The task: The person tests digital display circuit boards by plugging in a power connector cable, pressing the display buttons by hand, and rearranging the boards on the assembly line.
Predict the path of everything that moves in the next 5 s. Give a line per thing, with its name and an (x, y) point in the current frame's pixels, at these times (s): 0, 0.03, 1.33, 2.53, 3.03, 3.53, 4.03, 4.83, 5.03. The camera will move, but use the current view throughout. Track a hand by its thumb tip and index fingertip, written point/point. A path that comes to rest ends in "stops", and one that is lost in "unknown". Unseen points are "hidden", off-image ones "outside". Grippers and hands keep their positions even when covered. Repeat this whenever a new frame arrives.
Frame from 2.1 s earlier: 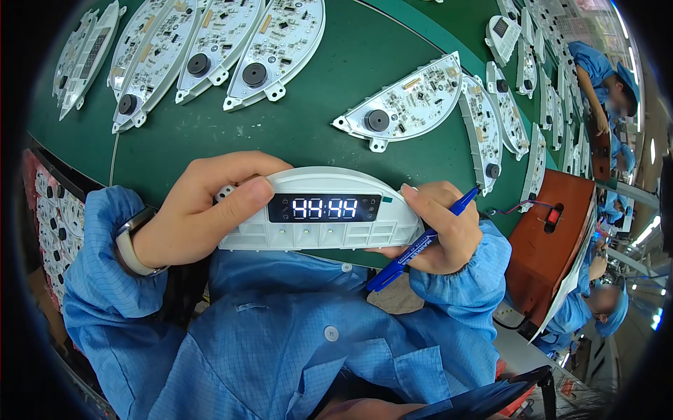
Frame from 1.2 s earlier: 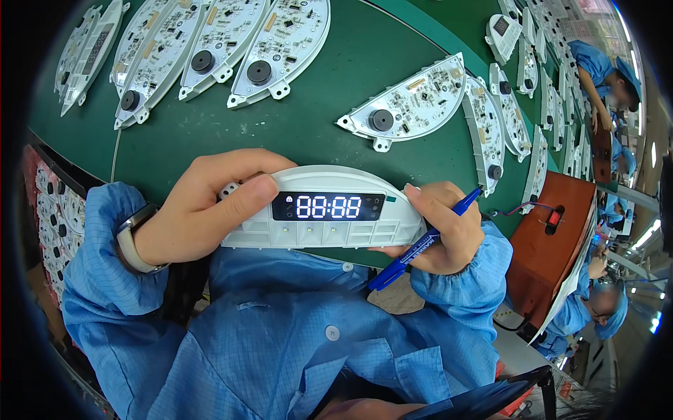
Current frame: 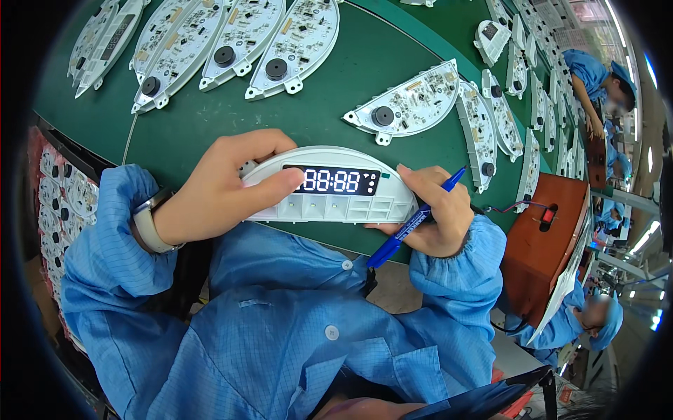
white semicircular display circuit board: (328, 187) (328, 188) (321, 170) (324, 193) (324, 201) (328, 191) (326, 192) (321, 193) (321, 194)
blue marker pen: (416, 219) (417, 219) (417, 211) (428, 222) (431, 227) (434, 207) (468, 212) (448, 211) (444, 211)
power cable with white connector: hidden hidden hidden hidden hidden (392, 190) (436, 181) (408, 164) (408, 164)
left hand: (297, 182)/(295, 169) (296, 183)/(296, 169) (279, 122)/(295, 146) (279, 153)/(299, 169) (279, 166)/(302, 178) (270, 218)/(321, 171) (288, 222)/(320, 157) (278, 224)/(309, 155) (278, 225)/(308, 156)
right hand: (372, 222)/(396, 166) (372, 223)/(397, 167) (367, 223)/(400, 162) (378, 236)/(404, 173) (382, 246)/(404, 182) (389, 218)/(411, 171) (430, 191)/(454, 203) (389, 185)/(402, 194) (388, 180)/(401, 196)

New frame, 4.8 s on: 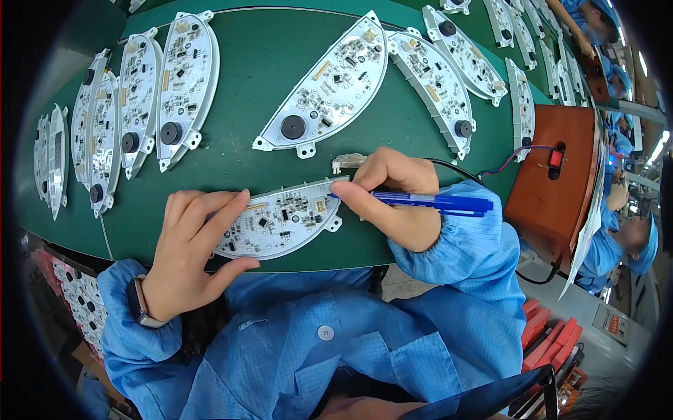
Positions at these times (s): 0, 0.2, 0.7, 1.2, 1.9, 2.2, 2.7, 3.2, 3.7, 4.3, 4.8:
white semicircular display circuit board: (276, 222) (275, 222) (275, 221) (201, 132) outside outside outside outside hidden hidden hidden
white semicircular display circuit board: hidden hidden hidden outside outside outside outside (261, 267) (258, 243) (262, 226) (272, 221)
blue marker pen: (419, 202) (415, 202) (419, 198) (477, 170) (470, 172) (451, 173) (364, 163) (385, 153) (345, 198) (349, 210) (355, 215)
power cable with white connector: (350, 162) (350, 162) (350, 162) (350, 162) (350, 162) (350, 162) (344, 161) (361, 155) (324, 202) stops
left hand: (247, 264)/(243, 195) (248, 265)/(243, 197) (245, 266)/(241, 197) (164, 222)/(150, 113) outside outside unknown
right hand: (339, 193)/(357, 198) (337, 187)/(358, 200) (336, 184)/(364, 196) (424, 127)/(434, 146) (405, 129)/(414, 143) (386, 139)/(392, 129) (343, 166)/(355, 141) (356, 161)/(371, 136) (324, 203)/(320, 194) (326, 213)/(325, 200) (331, 210)/(339, 199)

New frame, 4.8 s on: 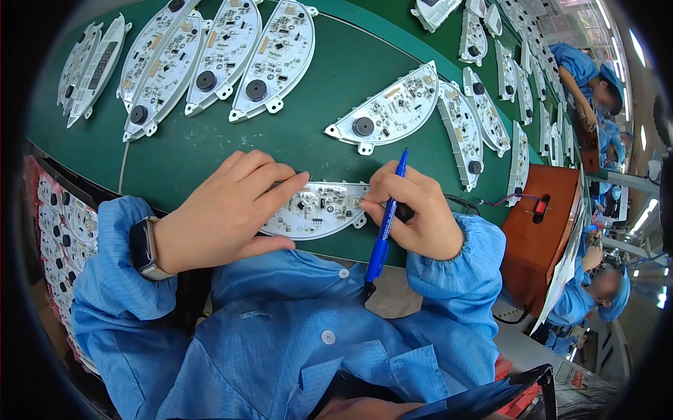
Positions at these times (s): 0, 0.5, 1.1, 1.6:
blue marker pen: (387, 217) (413, 225) (406, 233) (410, 234)
power cable with white connector: (364, 197) (394, 194) hidden hidden
left hand: (279, 244)/(304, 178) (278, 217)/(290, 182) (269, 178)/(288, 192) (268, 183)/(290, 195)
right hand: (366, 210)/(377, 202) (367, 239)/(391, 176) (353, 246)/(386, 181) (354, 250)/(387, 182)

